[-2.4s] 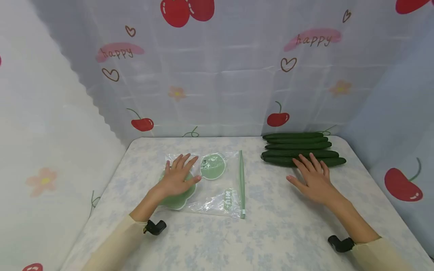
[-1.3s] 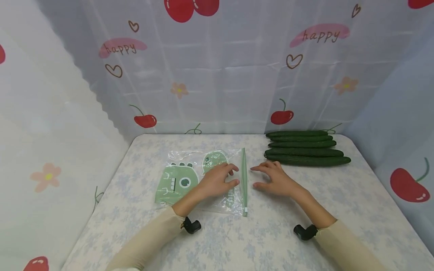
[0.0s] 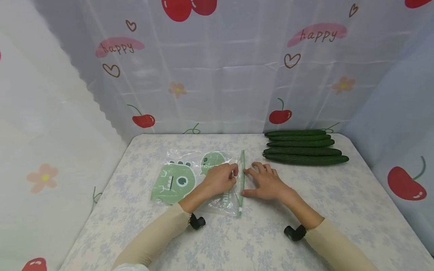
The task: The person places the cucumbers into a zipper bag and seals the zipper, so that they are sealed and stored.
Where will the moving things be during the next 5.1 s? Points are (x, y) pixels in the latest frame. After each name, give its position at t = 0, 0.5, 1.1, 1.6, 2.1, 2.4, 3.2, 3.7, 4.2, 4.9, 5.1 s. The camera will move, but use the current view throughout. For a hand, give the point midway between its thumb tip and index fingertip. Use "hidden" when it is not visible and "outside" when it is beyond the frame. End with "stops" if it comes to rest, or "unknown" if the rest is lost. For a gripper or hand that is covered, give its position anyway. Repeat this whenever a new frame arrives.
left hand: (236, 178) (233, 179) (234, 170) (233, 170) (232, 168) (233, 170) stops
right hand: (244, 181) (244, 183) (246, 184) (247, 184) (246, 184) (248, 181) (315, 163) (344, 156) (344, 157) (353, 163) (354, 165)

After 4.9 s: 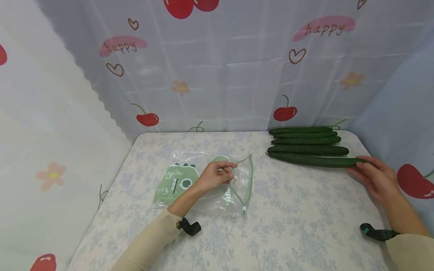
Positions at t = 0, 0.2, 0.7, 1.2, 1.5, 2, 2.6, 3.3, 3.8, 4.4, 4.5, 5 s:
long dark green cucumber: (316, 161) (317, 162) (318, 165) (312, 168) (304, 168) (284, 166) (262, 166) (245, 167) (234, 168) (227, 167) (226, 167) (223, 167)
left hand: (237, 171) (237, 171) (237, 171) (237, 172) (237, 171) (239, 170) (240, 169) (240, 170) (244, 169) (248, 169) (248, 169) (248, 174)
right hand: (361, 161) (362, 163) (364, 165) (359, 166) (348, 164) (329, 162) (307, 163) (285, 164) (275, 165) (268, 166) (267, 166) (260, 170)

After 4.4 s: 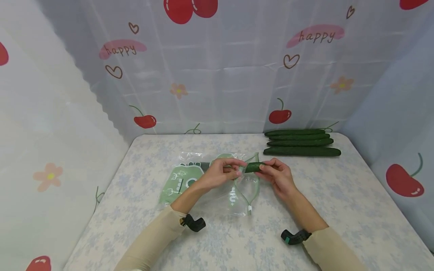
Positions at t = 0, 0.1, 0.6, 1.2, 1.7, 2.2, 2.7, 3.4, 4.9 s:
long dark green cucumber: (224, 167) (224, 167) (221, 167) (221, 167) (215, 165) stops
right hand: (265, 166) (263, 167) (257, 170) (257, 172) (254, 171) (257, 171) (292, 165) (339, 150) (341, 159)

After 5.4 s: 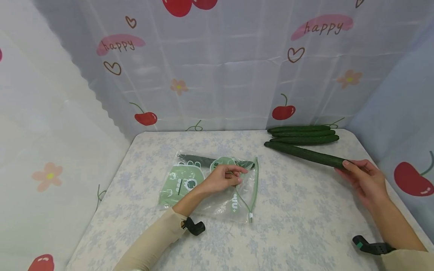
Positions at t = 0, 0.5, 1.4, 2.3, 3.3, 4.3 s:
long dark green cucumber: (307, 154) (310, 158) (309, 172) (275, 175) (244, 174) (224, 172)
right hand: (351, 164) (355, 166) (357, 178) (320, 177) (285, 171) (261, 169)

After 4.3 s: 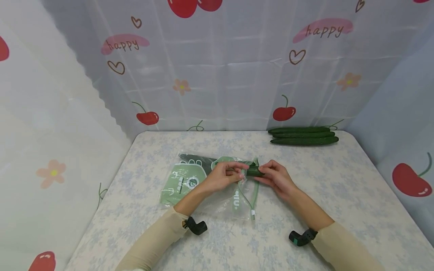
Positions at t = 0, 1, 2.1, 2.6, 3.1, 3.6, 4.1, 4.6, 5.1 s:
long dark green cucumber: (226, 171) (222, 171) (216, 169) stops
long dark green cucumber: (304, 141) (304, 141) (304, 141) (304, 141) (304, 141) (304, 141) (306, 141) (308, 144) (309, 148)
right hand: (262, 169) (260, 173) (257, 174) (272, 165) (307, 149) (335, 138) (337, 137) (337, 140) (339, 151)

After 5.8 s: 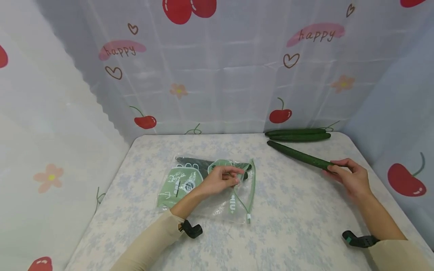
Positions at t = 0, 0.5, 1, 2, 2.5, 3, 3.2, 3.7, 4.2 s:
long dark green cucumber: (301, 157) (302, 152) (300, 165) (281, 184) (262, 183) (245, 182) (240, 183) (228, 183) (219, 182)
right hand: (333, 166) (337, 161) (339, 171) (318, 183) (300, 183) (281, 181) (275, 181) (264, 180) (253, 180)

